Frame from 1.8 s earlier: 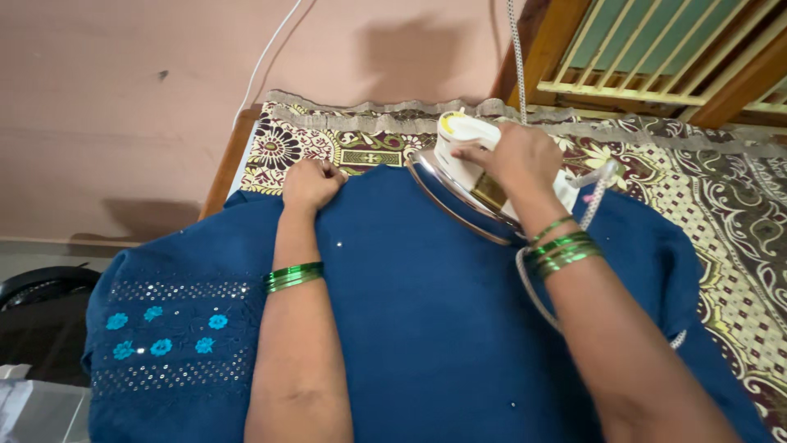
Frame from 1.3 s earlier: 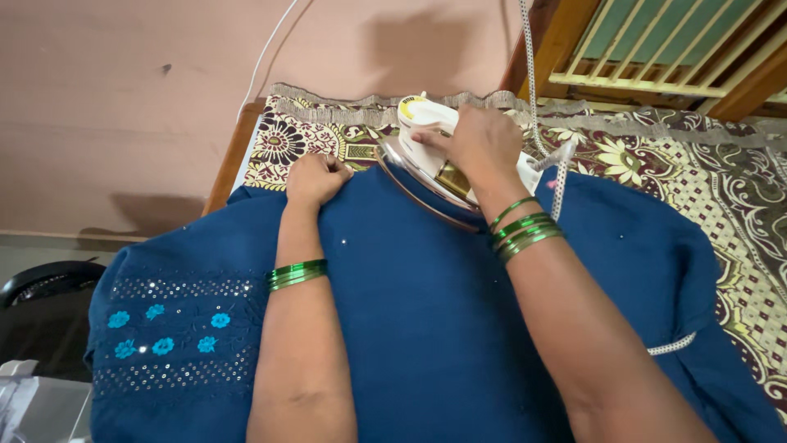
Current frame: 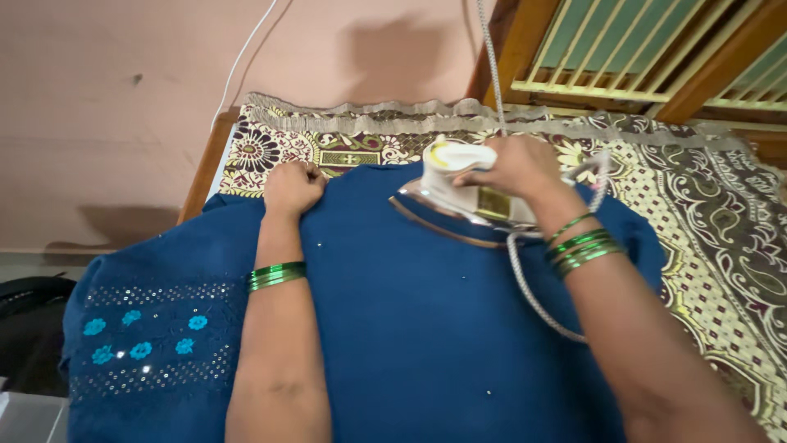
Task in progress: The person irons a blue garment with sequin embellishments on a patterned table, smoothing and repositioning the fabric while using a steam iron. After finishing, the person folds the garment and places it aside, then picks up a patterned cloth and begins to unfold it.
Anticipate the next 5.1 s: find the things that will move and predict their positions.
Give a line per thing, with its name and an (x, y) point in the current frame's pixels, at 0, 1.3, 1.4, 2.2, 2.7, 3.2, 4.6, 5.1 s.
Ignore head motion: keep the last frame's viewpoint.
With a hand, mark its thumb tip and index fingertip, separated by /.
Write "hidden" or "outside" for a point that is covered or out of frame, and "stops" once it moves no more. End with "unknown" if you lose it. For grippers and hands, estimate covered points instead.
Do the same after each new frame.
white electric iron: (482, 197) (446, 277) (452, 303) outside outside (490, 361) outside outside
blue sequined garment: (387, 308) (422, 405) stops
left hand: (324, 178)/(319, 178) (317, 273)/(294, 251) (312, 289)/(289, 265) (287, 366)/(287, 331) (247, 353)/(244, 328) (254, 355)/(257, 332) (173, 352)/(163, 340) (189, 339)/(184, 328)
right hand: (454, 186)/(486, 169) (411, 266)/(452, 236) (417, 291)/(457, 260) outside outside/(483, 411) (448, 317)/(507, 300) outside outside/(476, 429)

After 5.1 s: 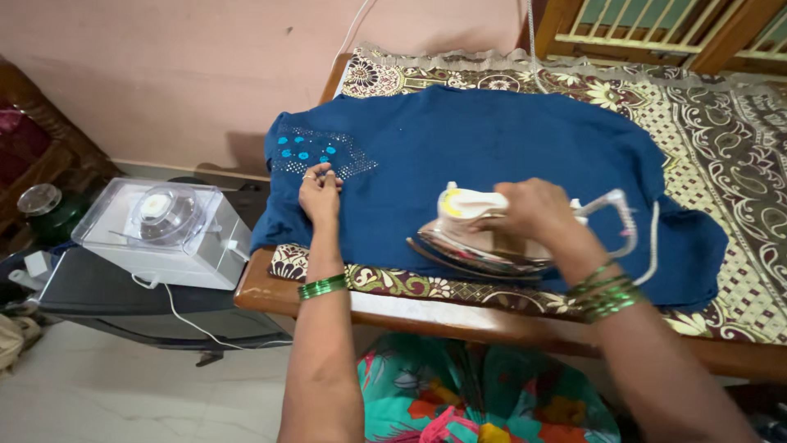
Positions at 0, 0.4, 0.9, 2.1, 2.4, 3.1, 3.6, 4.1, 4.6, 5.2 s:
white electric iron: (492, 236) (503, 234) (441, 219) (487, 225) (575, 232) (448, 208) (561, 229) (630, 239) (600, 241) (516, 228)
left hand: (331, 173)/(329, 167) (344, 171)/(340, 165) (324, 173)/(320, 168) (329, 173)/(325, 167) (336, 173)/(333, 167) (335, 173)/(332, 168) (418, 191)/(410, 182) (478, 241)/(457, 206) (451, 225)/(426, 197) (399, 214)/(375, 188)
right hand: (474, 219)/(498, 205) (490, 211)/(508, 210) (425, 182)/(439, 195) (468, 192)/(473, 203) (571, 201)/(571, 202) (432, 172)/(444, 172) (554, 198)/(556, 200) (626, 198)/(635, 213) (590, 210)/(615, 205) (499, 205)/(524, 193)

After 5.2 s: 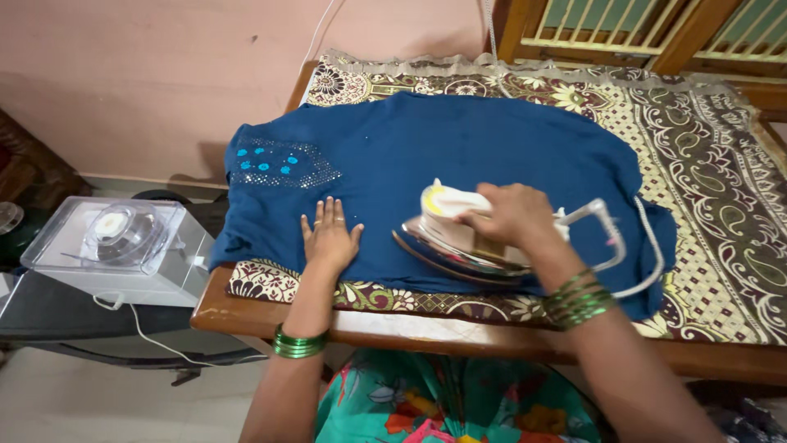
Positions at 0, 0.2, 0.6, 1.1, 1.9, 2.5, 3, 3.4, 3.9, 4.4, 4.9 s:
white electric iron: (473, 240) (432, 228) (412, 214) (407, 211) (415, 220) (430, 212) (433, 207) (442, 210) (445, 219) (520, 220) (643, 233)
left hand: (360, 227)/(335, 200) (334, 217)/(319, 189) (322, 208)/(311, 185) (320, 216)/(316, 194) (314, 214)/(308, 191) (315, 213)/(310, 192) (318, 213)/(312, 191) (327, 206)/(318, 188) (334, 206)/(325, 188) (426, 222)/(409, 188) (449, 229)/(429, 199)
right hand: (455, 217)/(481, 203) (407, 206)/(436, 191) (379, 195)/(410, 183) (378, 190)/(410, 181) (383, 199)/(414, 190) (398, 175)/(436, 176) (407, 179)/(439, 172) (418, 187)/(438, 177) (425, 197)/(448, 185) (500, 194)/(533, 190) (630, 226)/(668, 213)

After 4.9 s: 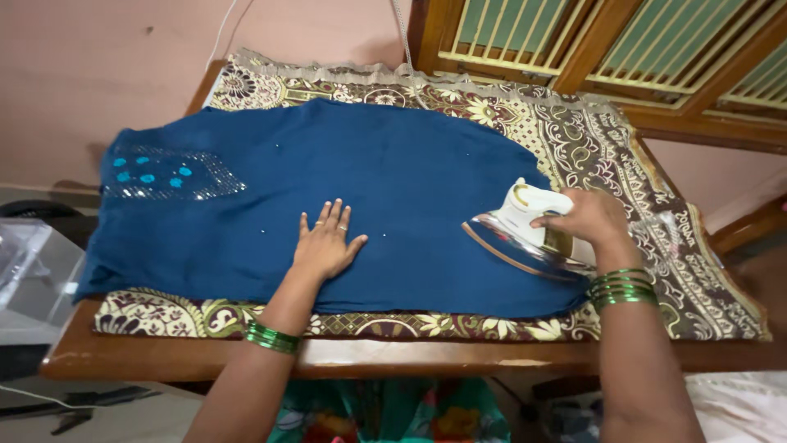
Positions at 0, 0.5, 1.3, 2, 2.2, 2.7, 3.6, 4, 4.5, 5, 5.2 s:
white electric iron: (541, 234) (507, 266) (496, 158) (479, 160) (463, 185) (433, 150) (406, 172) (387, 156) (410, 141) (502, 182) (547, 208)
left hand: (364, 236)/(344, 205) (361, 238)/(343, 206) (426, 234)/(413, 201) (404, 195)/(385, 169) (384, 189)/(364, 162) (366, 181)/(346, 161) (322, 155)/(301, 151) (277, 156)/(271, 152) (335, 156)/(318, 148) (385, 198)/(361, 173) (393, 207)/(365, 177)
right hand: (529, 228)/(561, 215) (495, 259)/(518, 244) (482, 145)/(522, 138) (467, 154)/(494, 152) (454, 188)/(479, 183) (421, 147)/(451, 143) (394, 176)/(416, 167) (376, 151)/(402, 144) (395, 128)/(424, 125) (488, 165)/(520, 167) (532, 191)/(567, 193)

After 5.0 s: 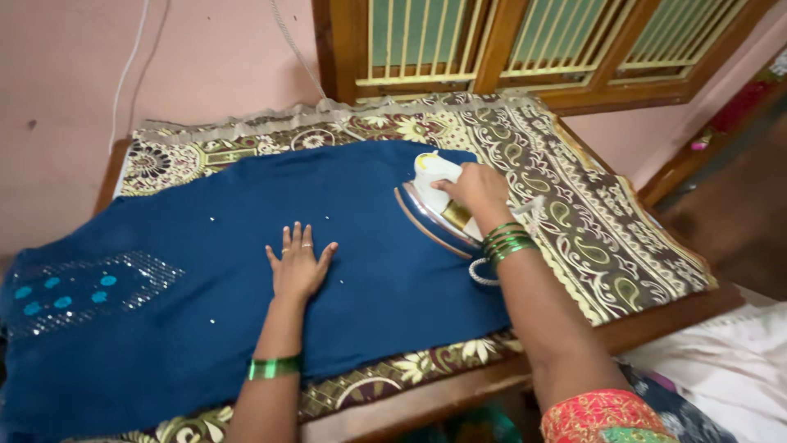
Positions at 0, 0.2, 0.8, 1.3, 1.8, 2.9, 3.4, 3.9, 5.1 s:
white electric iron: (448, 207) (493, 220) (572, 188) (590, 154) (593, 164) (587, 154) stops
blue sequined garment: (264, 283) (264, 283) (264, 283) (264, 283) (264, 283) (282, 291) (290, 285) (290, 294) (273, 313)
left hand: (337, 246)/(305, 224) (348, 251)/(311, 227) (440, 259)/(414, 228) (435, 258)/(414, 232) (432, 254)/(419, 252) (379, 366)/(382, 350) (363, 394)/(371, 374) (188, 421)/(192, 411) (330, 227)/(305, 218)
right hand: (430, 187)/(462, 181) (479, 203)/(512, 196) (588, 178)/(603, 167) (596, 171)/(609, 161) (587, 196)/(603, 185) (533, 324)/(518, 304) (544, 324)/(530, 313) (518, 363)/(502, 350) (447, 213)/(460, 194)

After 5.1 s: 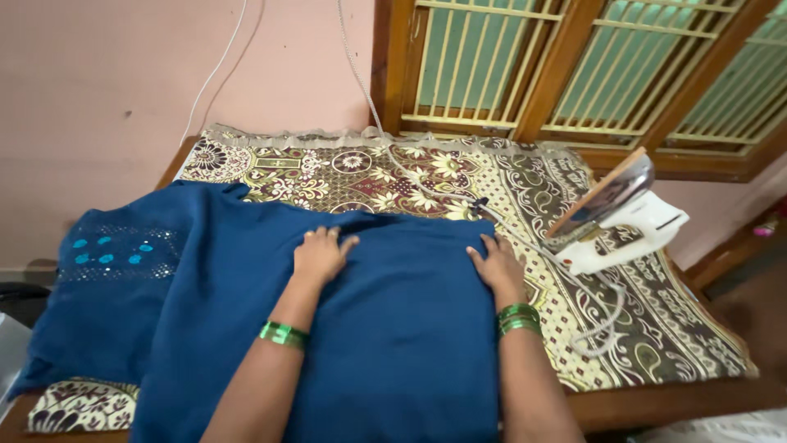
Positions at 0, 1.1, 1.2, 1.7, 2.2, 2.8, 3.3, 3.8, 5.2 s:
blue sequined garment: (289, 314) (286, 316) (287, 315) (283, 308) (281, 303) (280, 300) (277, 304) stops
left hand: (355, 241)/(335, 230) (326, 225)/(315, 222) (312, 211)/(301, 214) (349, 208)/(340, 203) (375, 228)/(368, 218) (378, 229)/(369, 220) (346, 228)/(343, 207) (331, 214)/(327, 209) (352, 219)/(331, 198)
right hand: (468, 250)/(484, 235) (480, 247)/(492, 239) (484, 247)/(488, 240) (472, 245)/(475, 237) (462, 244)/(480, 231) (492, 238)/(488, 233) (462, 245)/(471, 236) (450, 265)/(473, 229) (499, 237)/(508, 239)

